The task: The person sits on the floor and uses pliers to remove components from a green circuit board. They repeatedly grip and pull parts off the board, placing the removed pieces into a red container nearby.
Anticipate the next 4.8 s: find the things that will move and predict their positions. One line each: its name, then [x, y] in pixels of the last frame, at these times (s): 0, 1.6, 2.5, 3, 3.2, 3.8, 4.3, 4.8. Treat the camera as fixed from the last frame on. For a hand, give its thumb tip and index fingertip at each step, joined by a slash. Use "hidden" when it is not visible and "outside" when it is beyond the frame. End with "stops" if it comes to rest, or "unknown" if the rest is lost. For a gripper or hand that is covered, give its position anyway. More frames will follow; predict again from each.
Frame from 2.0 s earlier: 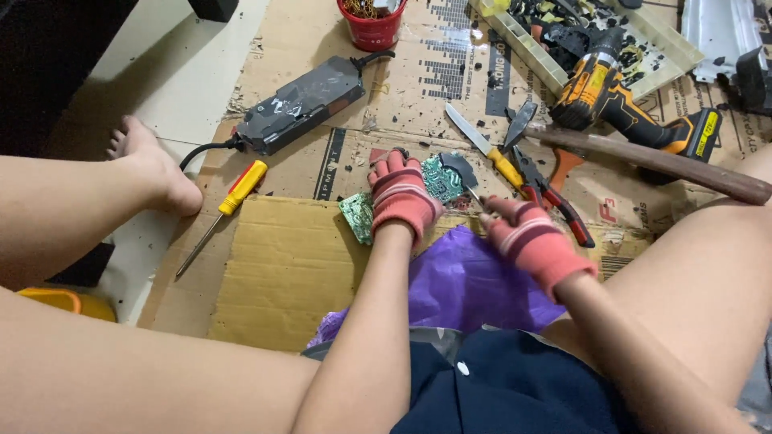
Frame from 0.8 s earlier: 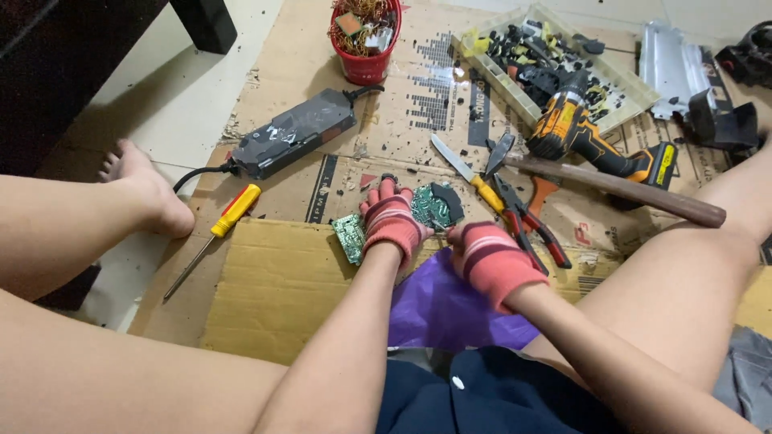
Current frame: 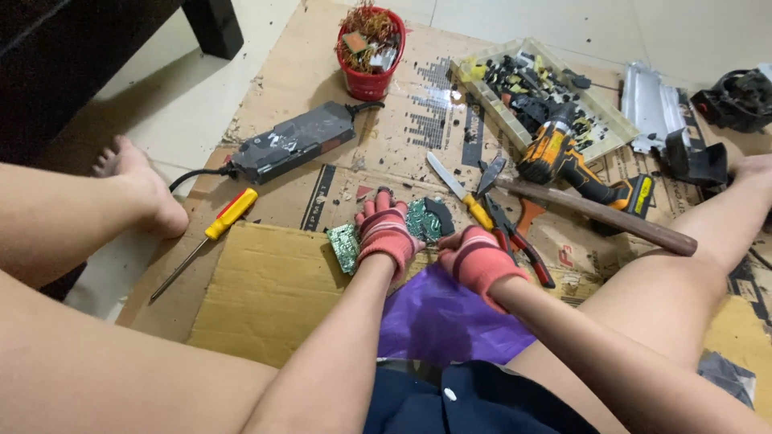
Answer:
right hand: [438, 259]/[436, 252] [443, 248]/[440, 246] [435, 267]/[433, 253] [419, 272]/[418, 258] [433, 256]/[432, 242] [435, 259]/[433, 246] [434, 259]/[429, 249] [441, 261]/[434, 254]

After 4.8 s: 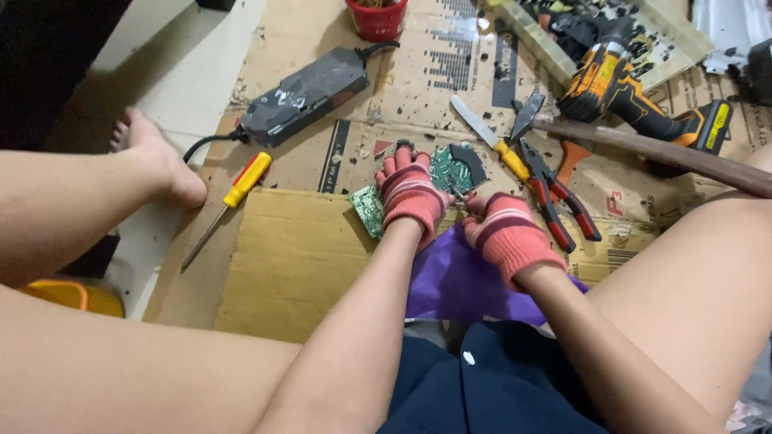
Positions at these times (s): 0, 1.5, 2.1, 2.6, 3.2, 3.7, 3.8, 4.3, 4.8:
small metal prying screwdriver: [462, 198] [471, 198] [478, 192] [478, 190] [470, 176] [514, 148] [523, 142] [473, 161] hidden
right hand: [469, 220]/[462, 213] [458, 225]/[456, 208] [471, 226]/[464, 207] [481, 220]/[475, 200] [477, 204]/[469, 178] [567, 108]/[579, 61] [505, 158]/[529, 143] [466, 179]/[485, 174] [478, 165]/[478, 170]

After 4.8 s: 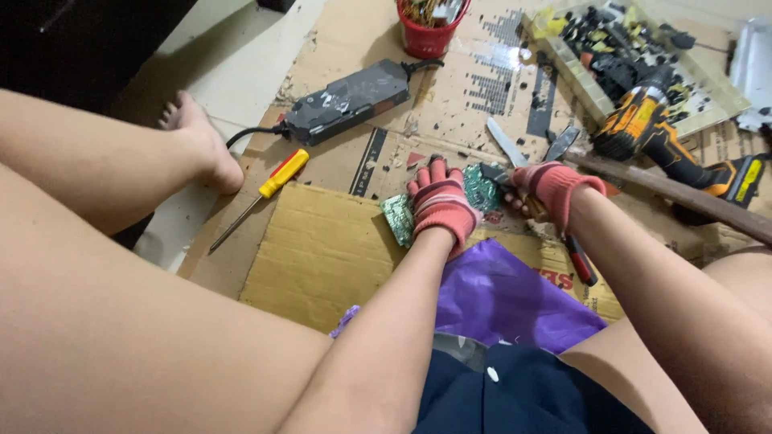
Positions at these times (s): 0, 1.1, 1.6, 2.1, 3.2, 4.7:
left hand: [473, 209]/[453, 174] [477, 216]/[453, 178] [482, 226]/[469, 182] stops
right hand: [509, 183]/[508, 188] [608, 125]/[611, 127] [504, 248]/[499, 230] [499, 252]/[492, 241] [501, 264]/[500, 243] [501, 248]/[496, 237]

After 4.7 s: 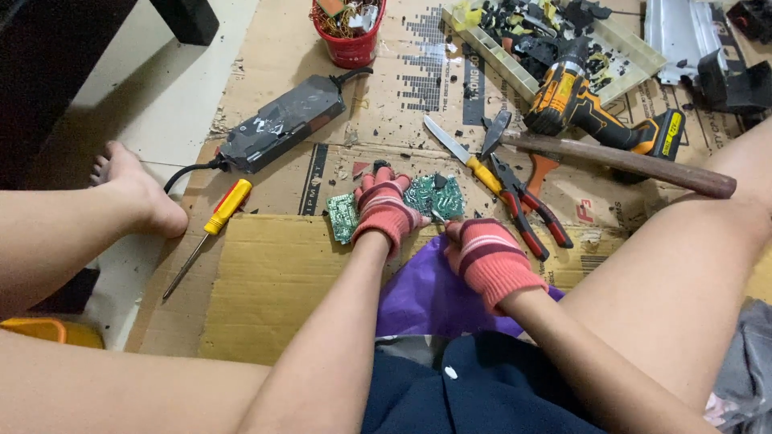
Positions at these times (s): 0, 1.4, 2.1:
small metal prying screwdriver: [444, 223] [467, 177] [476, 188]
right hand: [448, 242]/[444, 231] [481, 199]/[466, 184] [481, 200]/[471, 191]

